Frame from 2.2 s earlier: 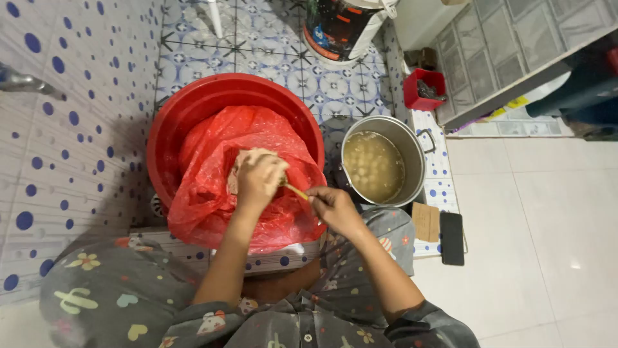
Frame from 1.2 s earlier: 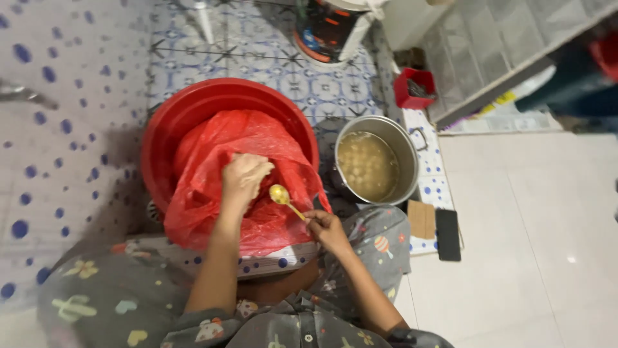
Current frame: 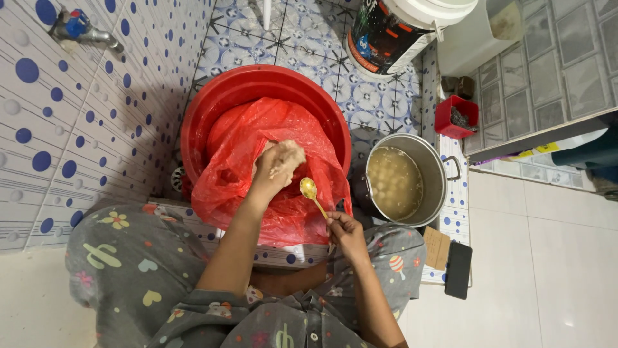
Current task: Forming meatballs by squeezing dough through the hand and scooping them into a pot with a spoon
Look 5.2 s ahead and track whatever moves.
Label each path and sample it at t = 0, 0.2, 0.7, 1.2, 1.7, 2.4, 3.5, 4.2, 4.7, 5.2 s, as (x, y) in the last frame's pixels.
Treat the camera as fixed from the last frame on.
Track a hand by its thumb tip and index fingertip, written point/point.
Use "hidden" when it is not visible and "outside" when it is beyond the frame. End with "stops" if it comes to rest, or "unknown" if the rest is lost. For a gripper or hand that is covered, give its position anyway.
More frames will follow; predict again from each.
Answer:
gold spoon: (316, 200) (316, 199) (326, 187) (317, 160) (307, 173) (412, 193) (318, 201) (306, 201) stops
handful of meatball dough: (284, 160) (286, 162) (285, 163) (292, 165) (284, 172) (285, 172) (306, 174) (269, 175) (282, 177) (279, 172)
meatball: hidden hidden hidden hidden (293, 165) (404, 182) hidden hidden hidden hidden
left hand: (305, 161)/(298, 153) (313, 158)/(309, 150) (294, 141)/(298, 154) (306, 172)/(297, 161) (298, 171)/(295, 167) (298, 173)/(292, 168) (325, 169)/(322, 164) (283, 167)/(271, 168) (302, 170)/(297, 168) (306, 177)/(295, 166)
right hand: (328, 220)/(324, 216) (328, 220)/(325, 216) (341, 208)/(336, 204) (343, 189)/(336, 178) (325, 194)/(318, 189) (418, 202)/(417, 200) (337, 211)/(331, 209) (320, 223)/(315, 215) (309, 226)/(306, 217) (312, 224)/(308, 216)

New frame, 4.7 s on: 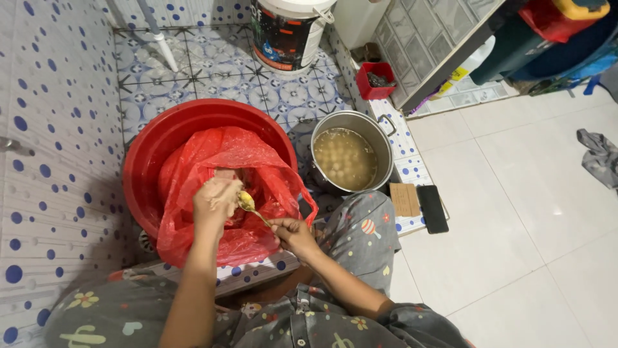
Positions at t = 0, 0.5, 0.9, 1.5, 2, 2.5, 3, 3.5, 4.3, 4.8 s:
gold spoon: (256, 212) (261, 208) (259, 209) (265, 189) (237, 188) (262, 196) (338, 166) (321, 151) (260, 208) (276, 190)
handful of meatball dough: (223, 195) (222, 192) (221, 195) (223, 196) (229, 202) (233, 202) (234, 202) (231, 199) (220, 191) (221, 194)
meatball: hidden hidden hidden hidden (224, 192) (248, 188) (329, 162) hidden hidden hidden
left hand: (239, 182)/(234, 182) (248, 186)/(234, 180) (244, 191)/(232, 186) (243, 192)/(233, 178) (244, 198)/(242, 192) (245, 202)/(243, 197) (246, 200)/(241, 199) (245, 196)/(239, 195) (220, 177)/(226, 176) (243, 188)/(232, 196)
right hand: (273, 228)/(268, 221) (277, 225)/(272, 220) (276, 225)/(272, 221) (285, 209)/(278, 201) (268, 202)/(256, 196) (286, 206)/(278, 201) (345, 172)/(343, 169) (335, 166)/(333, 161) (285, 212)/(280, 210) (299, 203)/(293, 198)

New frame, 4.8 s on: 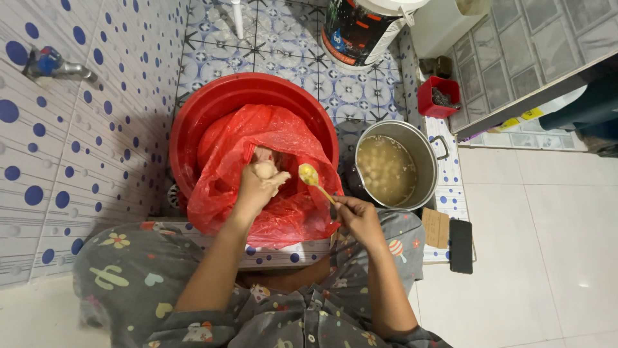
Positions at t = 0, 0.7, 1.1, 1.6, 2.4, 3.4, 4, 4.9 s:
gold spoon: (318, 186) (320, 185) (320, 186) (320, 185) (290, 176) (380, 158) (392, 143) (303, 185)
meatball: hidden hidden hidden hidden (272, 173) (373, 152) hidden hidden
left hand: (288, 175)/(276, 180) (285, 188)/(284, 177) (287, 191)/(283, 179) (297, 181)/(288, 174) (288, 187)/(285, 178) (282, 187)/(277, 190) (289, 180)/(278, 185) (277, 162)/(279, 170)
right hand: (337, 205)/(332, 198) (337, 206)/(333, 199) (336, 207)/(332, 199) (338, 207)/(334, 199) (315, 202)/(306, 191) (384, 167)/(382, 163) (396, 156)/(394, 152) (323, 207)/(315, 198)

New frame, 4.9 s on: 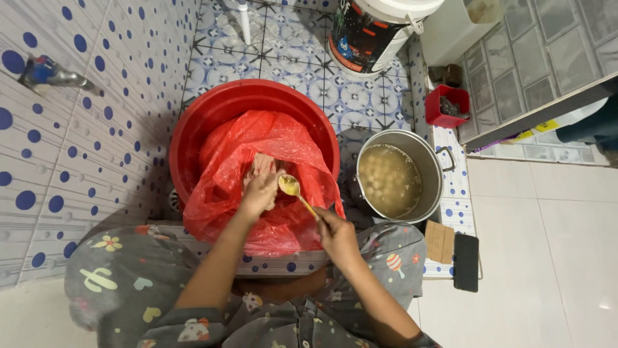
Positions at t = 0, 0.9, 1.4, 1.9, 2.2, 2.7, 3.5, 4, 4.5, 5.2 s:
gold spoon: (299, 196) (347, 193) (347, 190) (354, 189) (353, 190) (344, 191) (326, 204) (299, 209) (307, 205) (307, 204)
handful of meatball dough: (264, 188) (260, 181) (256, 177) (256, 177) (256, 180) (259, 177) (248, 176) (259, 177) (266, 180) (264, 183)
left hand: (275, 172)/(276, 180) (277, 183)/(271, 177) (253, 174)/(253, 164) (246, 181)/(244, 181) (247, 191)/(245, 192) (255, 206)/(251, 191) (240, 154)/(244, 140) (270, 163)/(268, 154) (267, 163)/(271, 169) (267, 158)/(269, 170)
right hand: (318, 220)/(310, 210) (358, 213)/(353, 201) (358, 213)/(354, 202) (366, 214)/(364, 201) (365, 214)/(361, 202) (358, 215)/(354, 203) (339, 227)/(337, 217) (316, 231)/(312, 222) (322, 230)/(318, 220) (323, 229)/(319, 219)

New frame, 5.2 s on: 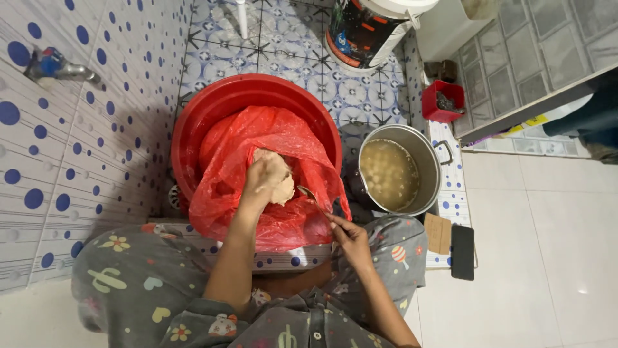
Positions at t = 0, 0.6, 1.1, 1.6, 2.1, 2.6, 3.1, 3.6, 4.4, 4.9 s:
gold spoon: (315, 200) (316, 200) (316, 200) (319, 173) (292, 165) (304, 183) (378, 163) (387, 172) (392, 167) (390, 174)
handful of meatball dough: (275, 180) (276, 181) (276, 180) (274, 178) (275, 186) (265, 179) (267, 174) (258, 179) (267, 179) (279, 178)
meatball: hidden hidden hidden hidden (270, 170) (291, 174) (371, 159) hidden hidden hidden
left hand: (278, 155)/(280, 166) (290, 168)/(283, 171) (292, 173)/(285, 170) (286, 164)/(284, 171) (294, 174)/(284, 179) (287, 177)/(286, 172) (280, 175)/(275, 174) (264, 191)/(260, 184) (278, 171)/(273, 163) (276, 170)/(283, 176)
right hand: (331, 224)/(327, 214) (332, 225)/(329, 215) (333, 226)/(330, 215) (339, 199)/(333, 187) (323, 191)/(310, 177) (327, 199)/(319, 192) (387, 175)/(384, 169) (390, 181)/(389, 177) (395, 188)/(395, 182) (390, 193)/(391, 186)

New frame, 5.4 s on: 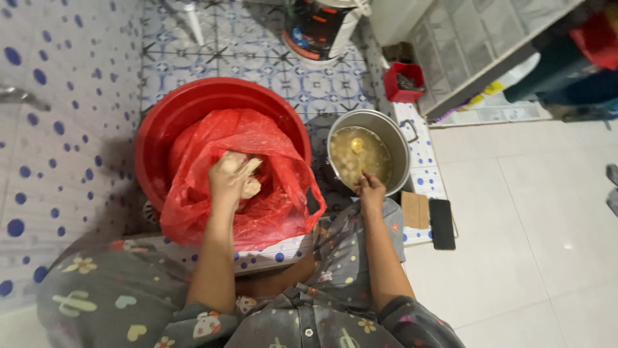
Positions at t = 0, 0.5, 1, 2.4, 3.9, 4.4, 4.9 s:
gold spoon: (359, 158) (360, 157) (360, 155) (257, 170) (282, 195) (284, 196) (291, 200)
left hand: (257, 161)/(245, 162) (261, 165)/(251, 160) (259, 159)/(253, 158) (260, 170)/(255, 174) (274, 161)/(265, 156) (249, 158)/(236, 155) (258, 158)/(255, 166)
right hand: (361, 176)/(363, 169) (362, 175)/(364, 168) (363, 175)/(365, 168) (285, 192)/(272, 182) (299, 208)/(292, 202) (303, 215)/(297, 210) (308, 218)/(303, 212)

